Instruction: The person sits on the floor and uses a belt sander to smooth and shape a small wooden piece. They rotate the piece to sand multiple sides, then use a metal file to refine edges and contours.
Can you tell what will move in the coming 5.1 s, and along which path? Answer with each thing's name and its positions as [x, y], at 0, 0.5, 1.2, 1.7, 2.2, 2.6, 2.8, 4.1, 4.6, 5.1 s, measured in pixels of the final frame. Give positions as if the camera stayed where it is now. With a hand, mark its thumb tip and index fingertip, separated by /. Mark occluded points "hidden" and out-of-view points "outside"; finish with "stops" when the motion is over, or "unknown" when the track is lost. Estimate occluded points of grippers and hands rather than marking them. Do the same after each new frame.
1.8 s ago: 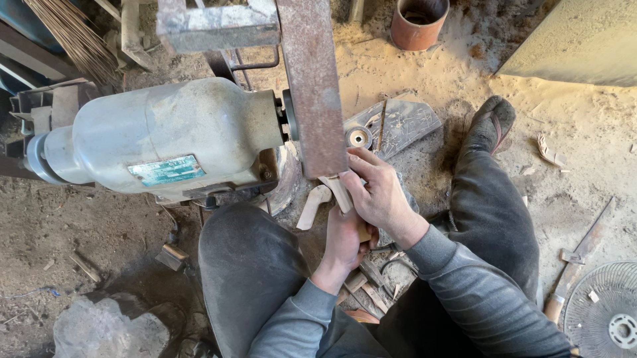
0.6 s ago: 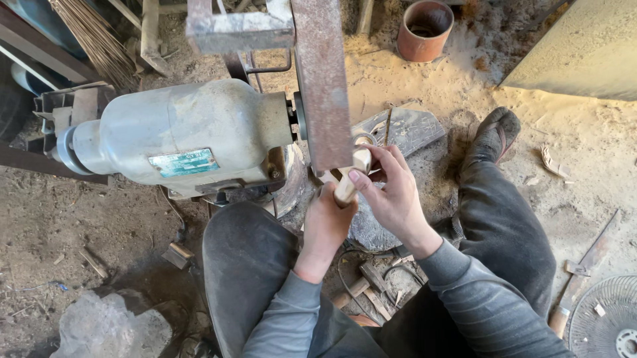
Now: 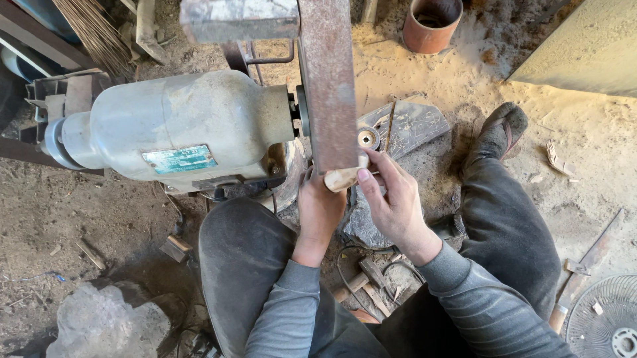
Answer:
curved pale wooden handle: [346, 176] [339, 185] [344, 189] [344, 194] [343, 194] [344, 195] [342, 195] [338, 190] [333, 177] [329, 167]
left hand: [338, 179]/[339, 174] [348, 190]/[347, 188] [370, 195]/[377, 202] [380, 213]/[383, 201] [370, 230]/[370, 223] [363, 230]/[363, 223] [359, 226]/[362, 219] [369, 215]/[361, 208] [360, 195]/[364, 197] [348, 199]/[341, 197]
right hand: [363, 171]/[365, 150] [348, 173]/[357, 156] [352, 175]/[350, 166] [350, 175]/[355, 168] [353, 172]/[353, 143] [343, 151]/[344, 137] [338, 153]/[339, 127] [333, 129]/[351, 122] [366, 141]/[360, 140] [421, 138]/[426, 134]

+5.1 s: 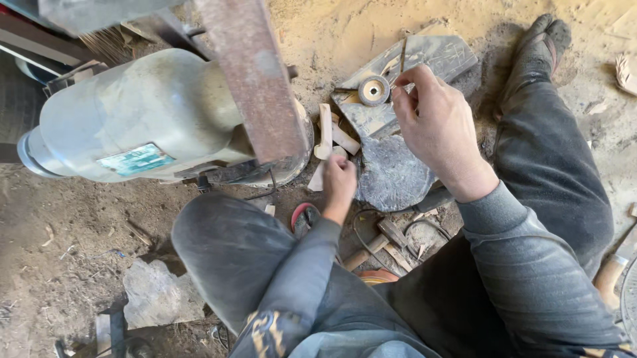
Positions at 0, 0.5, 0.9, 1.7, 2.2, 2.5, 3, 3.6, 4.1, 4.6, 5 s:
curved pale wooden handle: [324, 131] [324, 121] [368, 150] [339, 121] [352, 127] [364, 130] [370, 125] [369, 121] [359, 110] [349, 120] [336, 125]
left hand: [349, 163]/[342, 162] [315, 119]/[325, 133] [335, 155]/[370, 157] [363, 170]/[346, 165] [381, 179]/[354, 158] [383, 179]/[366, 156] [387, 169]/[372, 148] [380, 176]/[372, 151] [336, 164]/[369, 159] [365, 172]/[367, 152] [349, 172]/[348, 157]
right hand: [397, 91]/[404, 85] [417, 87]/[421, 84] [405, 76]/[390, 75] [361, 58]/[331, 49] [370, 68]/[337, 69] [373, 77]/[348, 101] [370, 84]/[350, 94] [390, 68]/[361, 83] [398, 60]/[374, 35] [359, 72]/[357, 37] [341, 76]/[344, 52]

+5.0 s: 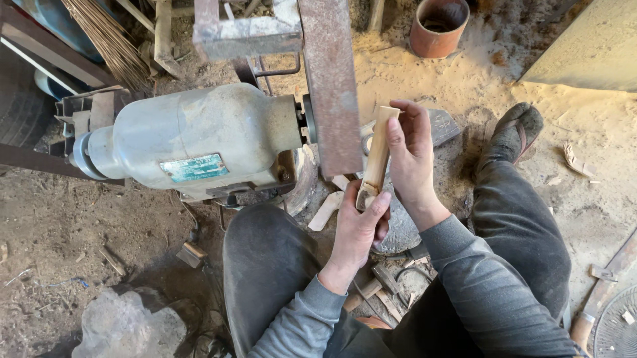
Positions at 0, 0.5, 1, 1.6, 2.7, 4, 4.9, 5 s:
curved pale wooden handle: [377, 156] [350, 182] [344, 185] [343, 183] [348, 189] [351, 205] [346, 191] [345, 190]
left hand: [386, 194]/[377, 186] [363, 191]/[355, 181] [362, 189]/[355, 185] [357, 188]/[352, 187] [360, 207]/[355, 208] [366, 239]/[359, 229] [362, 188]/[357, 182] [359, 188]/[355, 182]
right hand: [391, 118]/[393, 102] [372, 117]/[361, 109] [373, 116]/[366, 104] [371, 115]/[362, 105] [352, 146]/[359, 124] [361, 167]/[360, 149] [371, 111]/[370, 105] [370, 109]/[369, 106]

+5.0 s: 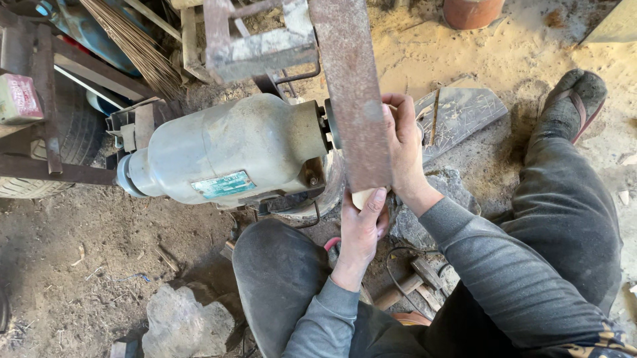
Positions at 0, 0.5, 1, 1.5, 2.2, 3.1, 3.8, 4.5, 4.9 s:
curved pale wooden handle: [364, 193] [362, 194] [362, 193] [381, 204] [390, 238] [353, 204] [344, 206] [355, 204] [352, 205]
left hand: [379, 191]/[374, 183] [378, 191]/[375, 182] [376, 196]/[374, 187] [389, 240]/[383, 228] [380, 214]/[405, 209] [323, 209]/[327, 215] [310, 202]/[314, 209] [320, 206]/[326, 214] [317, 204]/[321, 212]
right hand: [385, 107]/[383, 103] [378, 108]/[379, 100] [359, 131]/[380, 106] [400, 170]/[403, 153] [410, 199]/[399, 187] [396, 156]/[386, 170] [380, 163]/[369, 150] [391, 157]/[384, 163] [377, 158]/[375, 157]

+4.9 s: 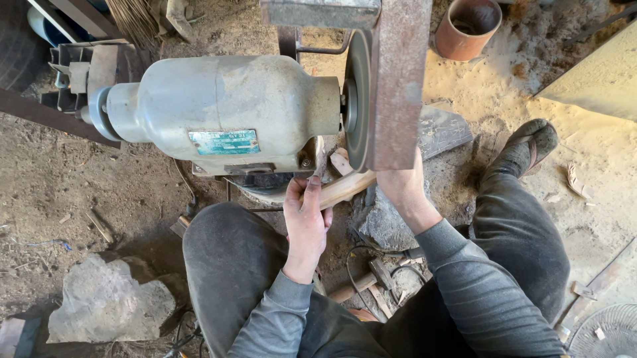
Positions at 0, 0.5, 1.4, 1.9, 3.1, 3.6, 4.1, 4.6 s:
curved pale wooden handle: [346, 187] [342, 185] [347, 188] [342, 185] [346, 182] [341, 180] [331, 191] [366, 270]
left hand: [315, 179]/[316, 188] [309, 175]/[311, 184] [319, 187]/[319, 197] [308, 179]/[308, 189] [305, 171]/[308, 180] [305, 168]/[310, 179] [291, 173]/[289, 177] [342, 261]/[340, 213]
right hand: [378, 146]/[376, 145] [381, 149]/[374, 149] [378, 147]/[372, 145] [382, 153]/[372, 158] [387, 154]/[378, 174] [378, 155]/[374, 167] [386, 184]/[375, 185] [377, 286]/[353, 258]

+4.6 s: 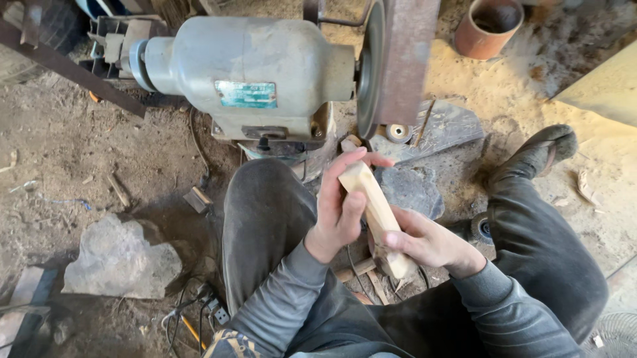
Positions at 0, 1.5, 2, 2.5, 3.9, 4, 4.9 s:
curved pale wooden handle: [378, 217] [396, 137] [388, 141] [390, 151] [387, 139] [386, 139] [391, 208]
left hand: [359, 194]/[360, 155] [390, 151]/[379, 141] [386, 145]/[385, 150] [378, 166]/[383, 169] [392, 142]/[394, 147] [391, 142]/[393, 146] [384, 248]/[386, 230]
right hand: [387, 238]/[365, 217] [433, 77]/[424, 64] [397, 93]/[414, 68] [392, 114]/[420, 83] [400, 82]/[414, 57] [399, 81]/[411, 61] [414, 180]/[411, 159]

